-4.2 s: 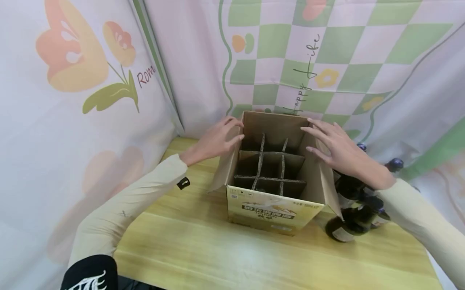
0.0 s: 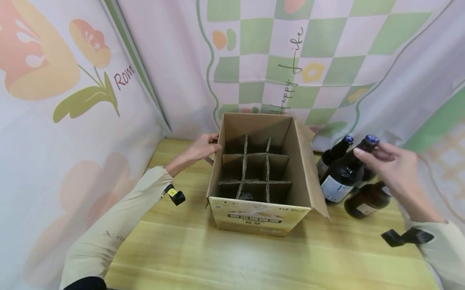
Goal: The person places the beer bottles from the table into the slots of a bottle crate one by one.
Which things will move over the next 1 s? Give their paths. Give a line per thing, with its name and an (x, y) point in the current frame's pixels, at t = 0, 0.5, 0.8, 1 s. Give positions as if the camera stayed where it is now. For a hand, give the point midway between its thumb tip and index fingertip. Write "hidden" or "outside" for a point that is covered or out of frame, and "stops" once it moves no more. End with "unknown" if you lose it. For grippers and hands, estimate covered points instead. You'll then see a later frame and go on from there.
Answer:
dark beer bottle with blue cap: (344, 174) (362, 144) (349, 121) (327, 114)
right hand: (377, 146) (402, 107) (387, 82) (363, 75)

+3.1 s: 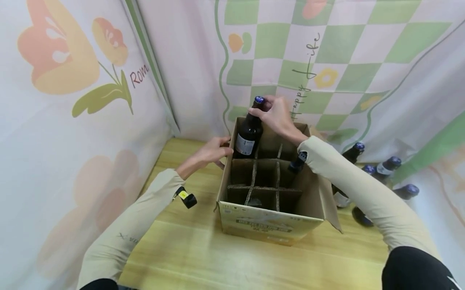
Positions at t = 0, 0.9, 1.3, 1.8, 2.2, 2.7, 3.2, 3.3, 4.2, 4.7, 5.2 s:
dark beer bottle with blue cap: (249, 132) (244, 152) stops
dark beer bottle with blue cap: (344, 194) (344, 194) (344, 194) (344, 194) (344, 194) (344, 194) (344, 194) (344, 194) (347, 184) (347, 183) (353, 185)
right hand: (261, 109) (257, 149) (263, 134) (299, 119) (327, 121) (347, 141) unknown

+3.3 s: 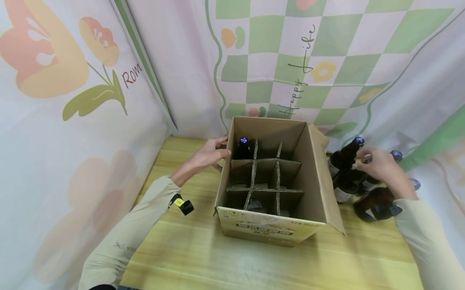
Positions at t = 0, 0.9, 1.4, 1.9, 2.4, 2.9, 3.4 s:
dark beer bottle with blue cap: (349, 184) (346, 181) (346, 180) (351, 182) (358, 175) (363, 165) (369, 148)
right hand: (366, 161) (366, 162) (363, 163) (380, 162) (387, 146) (395, 129) (408, 108)

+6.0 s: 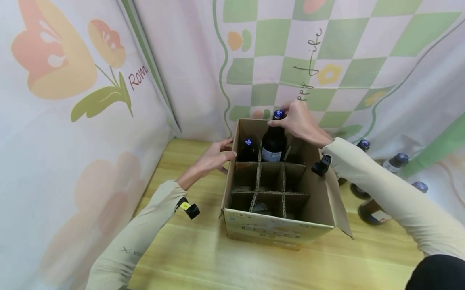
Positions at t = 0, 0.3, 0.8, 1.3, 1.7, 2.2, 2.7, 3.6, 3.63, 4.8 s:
brown beer bottle with red-lettered label: (358, 149) (358, 149) (358, 149) (358, 149) (358, 149) (358, 149) (358, 149) (358, 149) (358, 149) (346, 163)

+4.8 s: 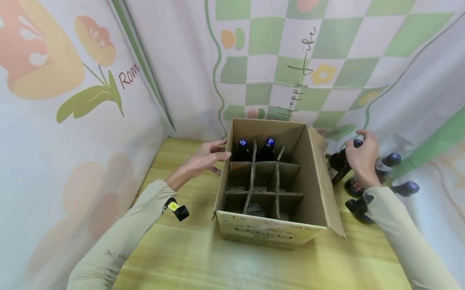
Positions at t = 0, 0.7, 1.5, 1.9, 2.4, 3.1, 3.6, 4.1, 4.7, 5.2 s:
brown beer bottle with red-lettered label: (339, 164) (340, 162) (338, 162) (337, 161) (335, 160) (339, 155) (342, 153) (345, 143) (334, 140) hidden
right hand: (364, 135) (363, 142) (354, 148) (352, 151) (350, 150) (356, 136) (365, 127) (380, 113) (373, 103) (326, 120)

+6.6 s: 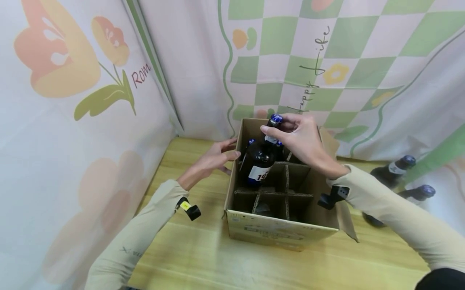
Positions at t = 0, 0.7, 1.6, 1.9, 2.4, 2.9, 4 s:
brown beer bottle with red-lettered label: hidden (251, 170) (247, 179) stops

